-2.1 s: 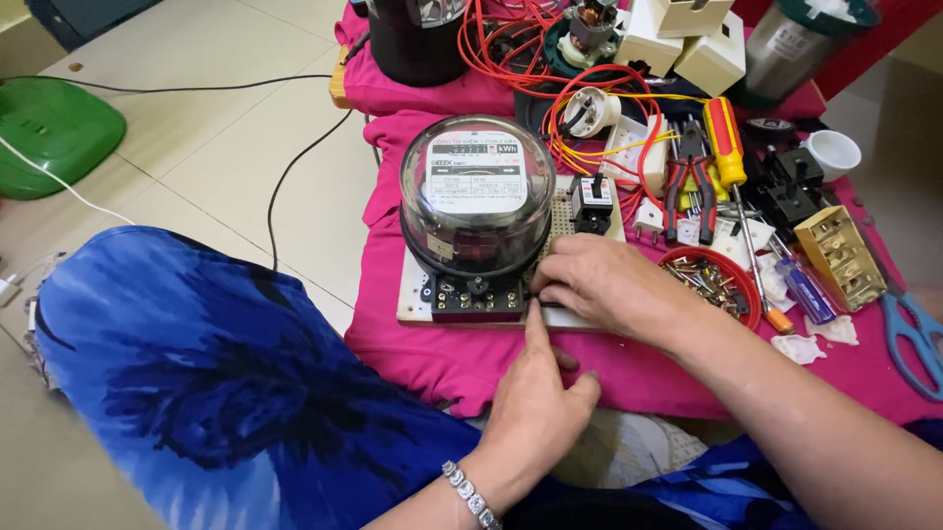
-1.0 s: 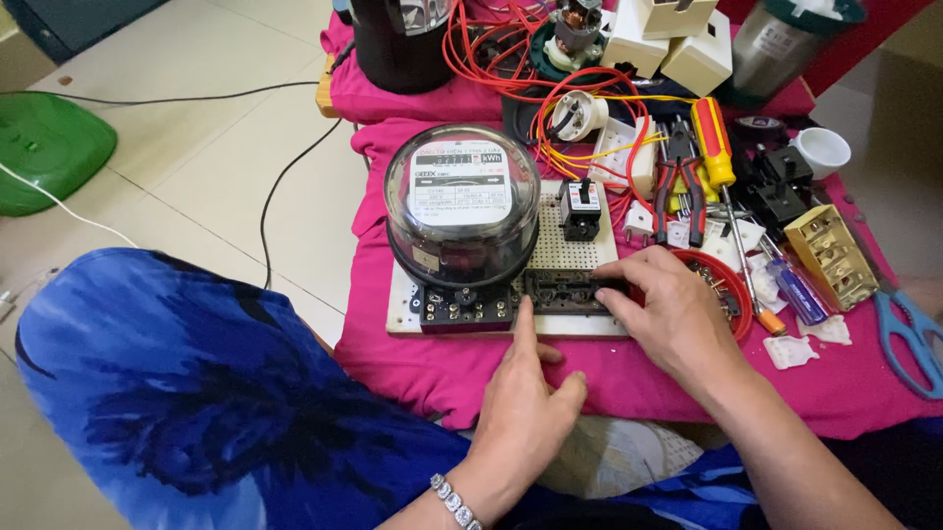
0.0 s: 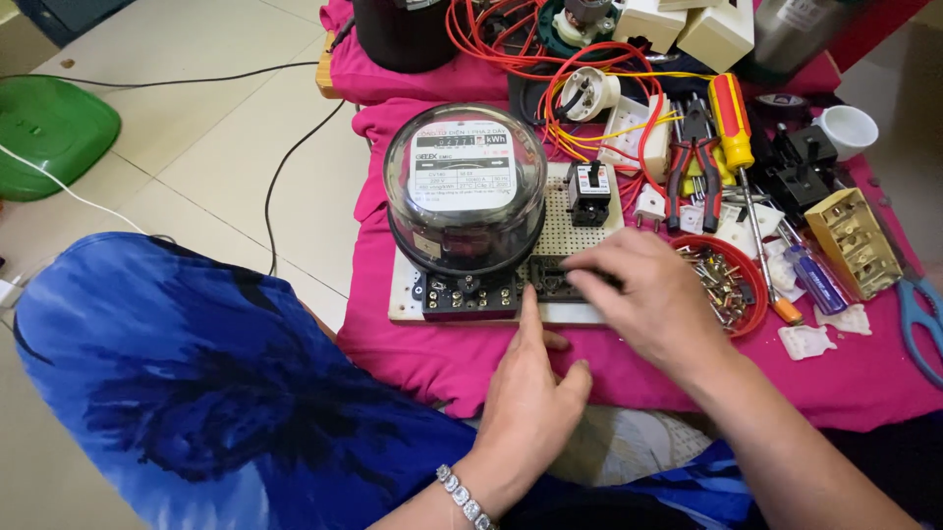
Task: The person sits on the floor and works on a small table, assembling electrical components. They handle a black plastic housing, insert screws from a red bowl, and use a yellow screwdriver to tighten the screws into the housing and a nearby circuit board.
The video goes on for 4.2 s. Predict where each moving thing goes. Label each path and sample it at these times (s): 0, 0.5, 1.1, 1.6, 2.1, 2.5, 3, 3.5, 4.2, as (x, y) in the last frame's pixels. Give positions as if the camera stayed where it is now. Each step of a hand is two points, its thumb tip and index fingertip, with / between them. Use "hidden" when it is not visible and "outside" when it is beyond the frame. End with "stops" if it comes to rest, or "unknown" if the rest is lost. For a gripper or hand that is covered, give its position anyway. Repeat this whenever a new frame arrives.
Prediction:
right hand: (578, 281)/(573, 267) (539, 293)/(546, 283) (544, 295)/(537, 283) (572, 252)/(570, 244) (559, 282)/(555, 272) (559, 286)/(554, 277) (544, 295)/(552, 287) (542, 294)/(553, 284) (552, 297)/(551, 286)

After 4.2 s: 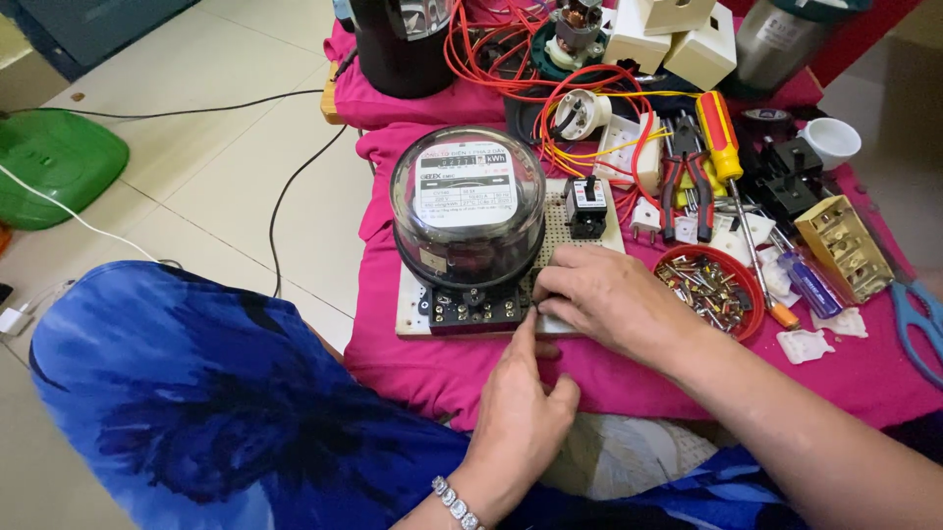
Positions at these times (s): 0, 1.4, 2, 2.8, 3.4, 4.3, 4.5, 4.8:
yellow and red screwdriver: (721, 149) (721, 149) (721, 149) (733, 142) (745, 104) (576, 127) (588, 119) (592, 115)
right hand: (551, 310)/(551, 300) (654, 269)/(649, 256) (667, 265)/(663, 256) (790, 216)/(792, 225) (598, 239)/(585, 233) (537, 275)/(544, 268) (532, 272)/(557, 267) (559, 277)/(545, 273)

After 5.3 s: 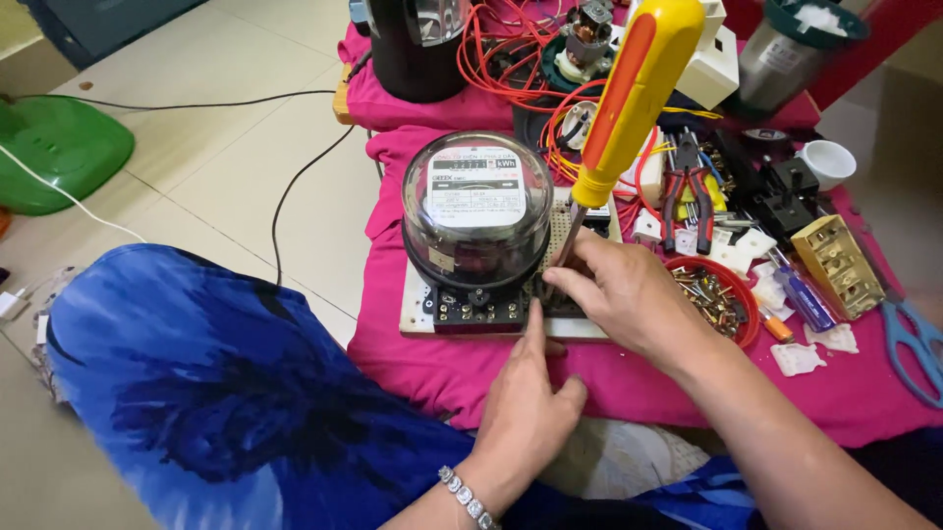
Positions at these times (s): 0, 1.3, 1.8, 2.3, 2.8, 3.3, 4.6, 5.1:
yellow and red screwdriver: (619, 130) (595, 120) (567, 124) (545, 119) (537, 100) (568, 101) (504, 86) (567, 105)
left hand: (571, 385)/(528, 308) (614, 214)/(540, 154) (628, 135)/(604, 167) (610, 119)/(572, 153) (611, 102)/(556, 134) (641, 95)/(578, 119) (555, 86)/(543, 88) (620, 152)/(609, 145)
right hand: (557, 279)/(561, 273) (550, 283)/(545, 274) (562, 288)/(582, 298) (554, 284)/(562, 295) (549, 285)/(554, 290) (560, 273)/(565, 288) (597, 278)/(581, 263) (561, 283)/(545, 260)

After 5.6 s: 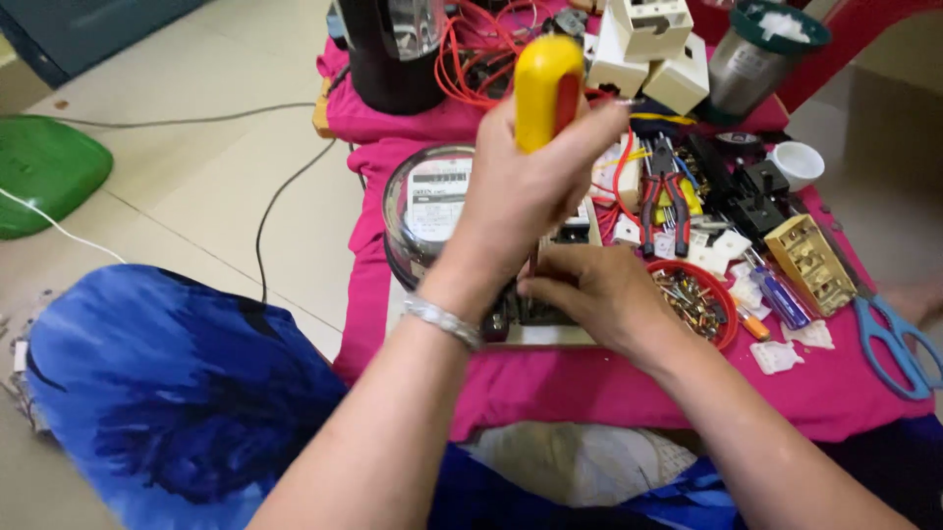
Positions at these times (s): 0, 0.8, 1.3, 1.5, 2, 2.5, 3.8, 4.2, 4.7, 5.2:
yellow and red screwdriver: (545, 121) (525, 135) (544, 143) (563, 117) (580, 117) (575, 116) (551, 122) (593, 143) (551, 131) (567, 143)
left hand: (608, 117)/(587, 143) (580, 96)/(572, 104) (606, 139)/(590, 149) (636, 123)/(584, 85) (652, 135)/(629, 106) (635, 135)/(604, 106) (601, 121)/(560, 103) (650, 173)/(632, 149) (609, 150)/(609, 153) (628, 168)/(626, 175)

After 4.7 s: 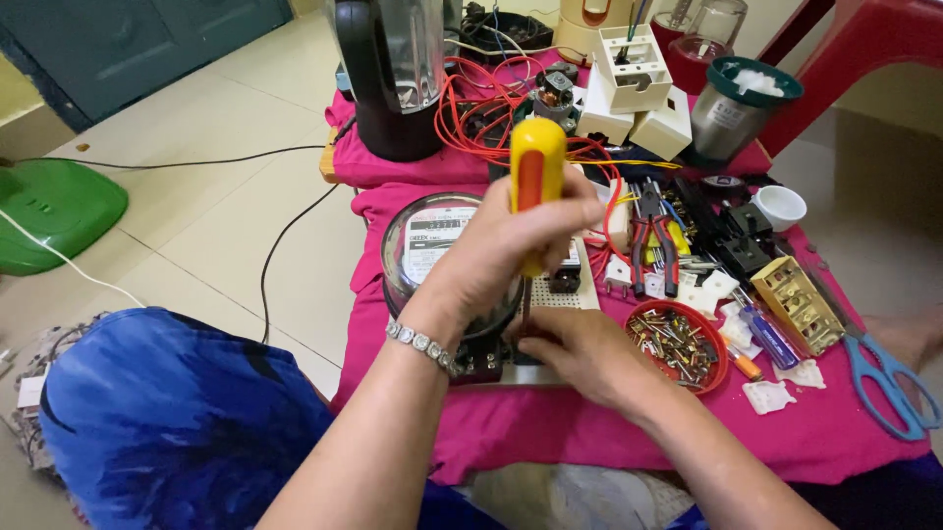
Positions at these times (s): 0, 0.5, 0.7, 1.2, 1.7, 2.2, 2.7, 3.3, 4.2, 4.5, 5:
yellow and red screwdriver: (535, 194) (550, 205) (530, 190) (554, 197) (547, 196) (566, 212) (537, 202) (545, 187) (556, 207) (532, 195) (552, 204)
left hand: (588, 212)/(589, 212) (606, 228)/(606, 232) (578, 181)/(528, 159) (616, 199)/(569, 171) (603, 211)/(603, 213) (620, 241)/(612, 239) (597, 201)/(587, 213) (601, 200)/(595, 211) (616, 236)/(606, 237) (582, 184)/(546, 174) (613, 222)/(602, 203)
right hand: (529, 352)/(513, 345) (532, 350)/(523, 348) (537, 350)/(549, 348) (532, 350)/(543, 355) (526, 347)/(523, 350) (532, 354)/(519, 347) (528, 350)/(523, 347) (575, 352)/(567, 313) (585, 368)/(579, 318) stops

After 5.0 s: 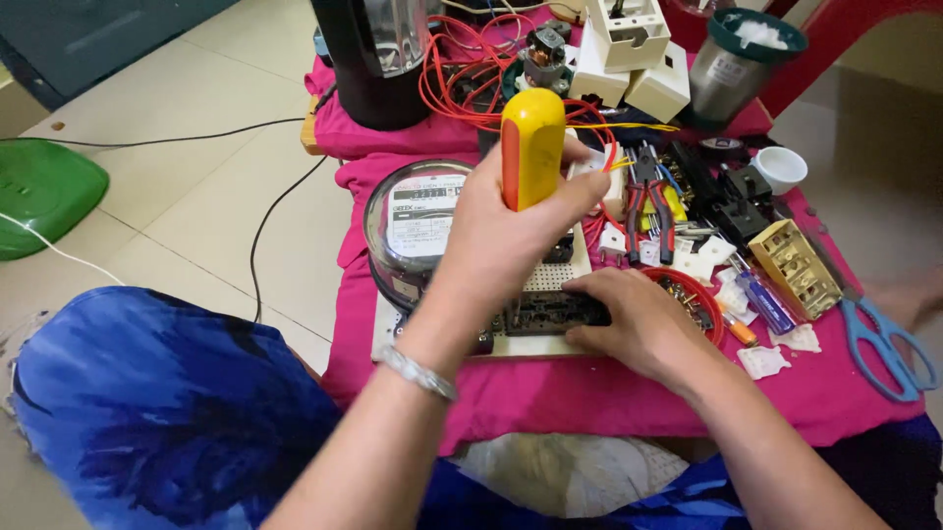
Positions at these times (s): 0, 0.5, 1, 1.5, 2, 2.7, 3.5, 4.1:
yellow and red screwdriver: (530, 169) (516, 173) (513, 165) (519, 169) (520, 183) (518, 182) (525, 183) (731, 110)
left hand: (594, 186)/(584, 167) (570, 140)/(547, 128) (578, 150)/(569, 114) (583, 161)/(584, 134) (574, 198)/(594, 181) (583, 168)/(574, 173) (523, 384)/(510, 336) (528, 410)/(501, 334)
right hand: (577, 338)/(568, 289) (523, 311)/(516, 314) (508, 285)/(490, 276) (508, 287)/(494, 281) (510, 300)/(495, 298) (508, 306)/(497, 308) (509, 311)/(495, 297) (629, 244)/(611, 225)

